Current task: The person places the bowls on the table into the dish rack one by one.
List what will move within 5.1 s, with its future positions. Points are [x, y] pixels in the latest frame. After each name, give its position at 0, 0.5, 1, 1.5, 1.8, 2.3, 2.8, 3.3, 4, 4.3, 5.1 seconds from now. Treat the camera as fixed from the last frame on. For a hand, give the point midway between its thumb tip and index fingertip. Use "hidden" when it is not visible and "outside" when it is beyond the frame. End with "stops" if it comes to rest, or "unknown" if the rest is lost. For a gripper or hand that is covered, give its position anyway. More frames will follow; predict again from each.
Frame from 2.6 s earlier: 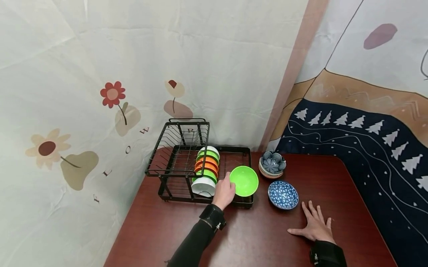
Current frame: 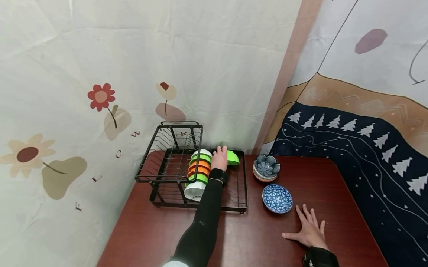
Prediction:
left hand: [225, 152] [228, 152] [229, 153] [235, 170] [222, 196] [200, 223] [201, 231] stops

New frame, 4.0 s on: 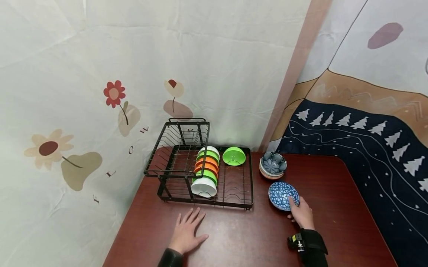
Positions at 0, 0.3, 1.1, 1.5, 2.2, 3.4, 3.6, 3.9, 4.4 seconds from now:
blue and white patterned bowl: [284, 196] [283, 197] [287, 191] [271, 189] [256, 189] [248, 189] [243, 186] [239, 184] [237, 180]
right hand: [296, 197] [297, 201] [300, 196] [283, 191] [269, 190] [265, 185] [279, 187] [294, 207] [297, 218]

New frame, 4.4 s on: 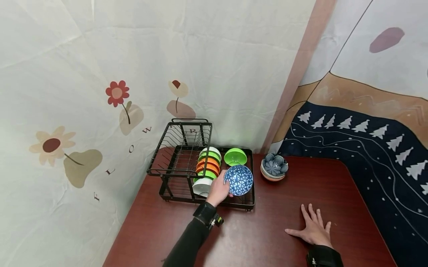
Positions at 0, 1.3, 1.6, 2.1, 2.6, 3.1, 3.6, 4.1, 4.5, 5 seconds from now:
blue and white patterned bowl: [239, 180] [239, 159] [239, 162] stops
left hand: [232, 176] [235, 156] [232, 154] [232, 155] [234, 159] [219, 200] [203, 218] stops

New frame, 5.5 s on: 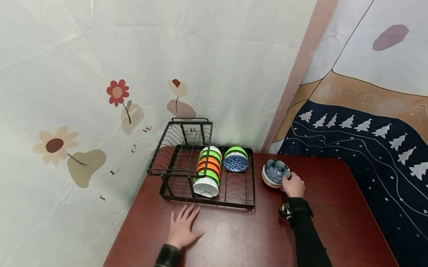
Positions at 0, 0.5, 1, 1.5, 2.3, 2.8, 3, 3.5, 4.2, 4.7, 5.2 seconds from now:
blue flower-shaped bowl: [277, 171] [276, 178] [275, 178] [280, 175] [265, 174] [247, 179] [248, 179] [241, 175] [238, 163] [242, 162] [239, 165]
white bowl: [270, 182] [272, 190] [280, 185] stops
right hand: [290, 176] [291, 179] [292, 175] [297, 177] [279, 174] [260, 174] [260, 174] [291, 187] unknown

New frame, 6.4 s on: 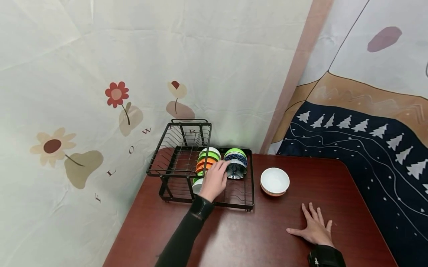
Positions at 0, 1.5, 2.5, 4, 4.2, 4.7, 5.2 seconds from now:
white bowl: [275, 180] [275, 180] [285, 177] [251, 177] [249, 179] [243, 173] [241, 169]
left hand: [228, 169] [201, 225] [202, 225] [240, 176] [243, 178] [236, 168] [238, 165]
right hand: [298, 219] [304, 190] [301, 181] [265, 177] [263, 177] [285, 180] [298, 215]

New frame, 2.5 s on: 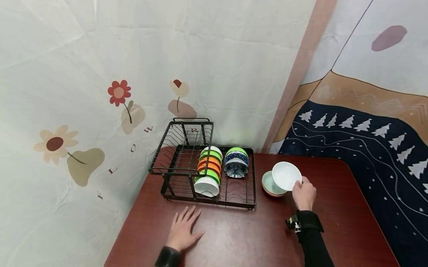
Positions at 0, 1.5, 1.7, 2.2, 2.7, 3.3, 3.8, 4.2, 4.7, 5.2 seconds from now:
white bowl: [286, 176] [253, 176] [251, 178] [244, 172] [243, 168] [241, 174] [240, 175] [240, 175] [237, 176] [237, 176]
left hand: [203, 223] [241, 175] [245, 177] [237, 167] [240, 164] [241, 170] [237, 169] [235, 169] [227, 185] [207, 218]
right hand: [302, 180] [267, 176] [264, 177] [287, 179] [299, 214] unknown

